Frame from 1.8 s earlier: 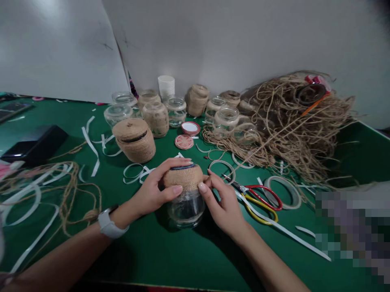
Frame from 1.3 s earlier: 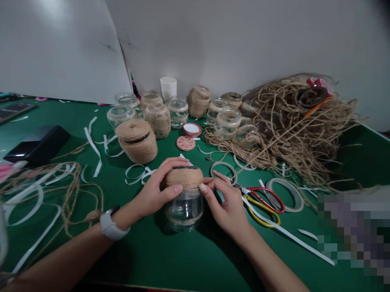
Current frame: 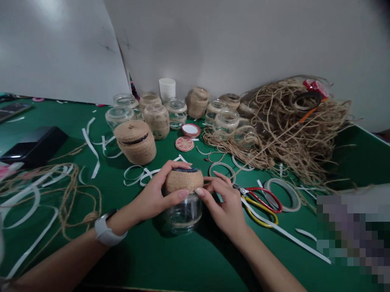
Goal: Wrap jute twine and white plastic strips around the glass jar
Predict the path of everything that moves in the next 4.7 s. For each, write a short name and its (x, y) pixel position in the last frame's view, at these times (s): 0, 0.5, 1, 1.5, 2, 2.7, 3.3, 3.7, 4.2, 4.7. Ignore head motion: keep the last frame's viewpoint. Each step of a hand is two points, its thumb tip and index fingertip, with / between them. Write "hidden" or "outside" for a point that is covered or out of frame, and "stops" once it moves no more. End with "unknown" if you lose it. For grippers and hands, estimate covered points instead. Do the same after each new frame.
left hand: (190, 193)/(189, 168) (185, 185)/(183, 167) (185, 180)/(180, 159) (189, 184)/(175, 147) (188, 185)/(174, 148) (188, 184)/(183, 158) (186, 185)/(185, 170) (187, 182)/(185, 168) (187, 183)/(185, 167) (185, 180)/(184, 166)
right hand: (197, 188)/(207, 202) (199, 185)/(200, 196) (199, 184)/(198, 194) (198, 185)/(200, 199) (200, 183)/(201, 196) (199, 183)/(203, 194) (196, 186)/(198, 198) (196, 185)/(197, 198) (197, 185)/(199, 199) (197, 183)/(203, 201)

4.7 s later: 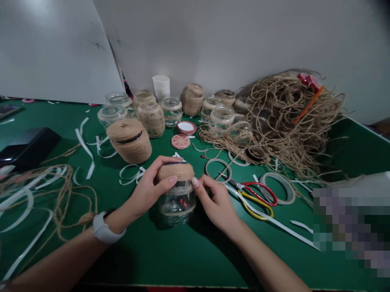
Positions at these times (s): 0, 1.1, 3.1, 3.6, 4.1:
glass jar partly wrapped in twine: (177, 193) (177, 195) (164, 188) (167, 195) (167, 201)
left hand: (180, 177)/(179, 163) (179, 183)/(179, 167) (176, 184)/(179, 173) stops

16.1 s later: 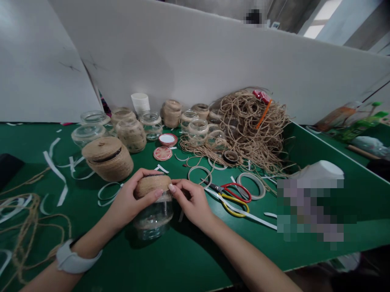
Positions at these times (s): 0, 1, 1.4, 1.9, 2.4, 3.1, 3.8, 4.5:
left hand: (164, 187)/(160, 178) (163, 186)/(161, 175) (162, 187)/(158, 176) (160, 182)/(158, 175) (160, 182)/(156, 175) (162, 186)/(160, 174) (163, 187)/(159, 174) (159, 185)/(158, 167)
right hand: (170, 186)/(173, 199) (174, 185)/(176, 198) (172, 185)/(182, 202) (171, 188)/(176, 202) (170, 187)/(176, 201) (170, 187)/(178, 201) (170, 190)/(175, 205) (173, 186)/(179, 199)

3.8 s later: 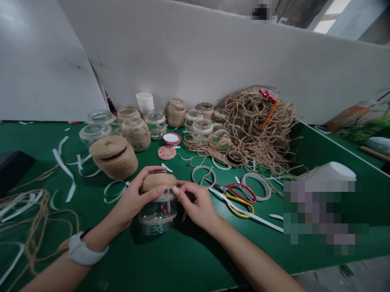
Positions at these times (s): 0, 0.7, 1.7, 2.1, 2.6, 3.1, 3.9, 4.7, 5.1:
left hand: (167, 186)/(163, 172) (163, 183)/(162, 166) (165, 184)/(155, 161) (162, 187)/(157, 161) (163, 179)/(152, 160) (169, 189)/(162, 171) (166, 183)/(163, 170) (167, 185)/(159, 164) (165, 184)/(159, 164)

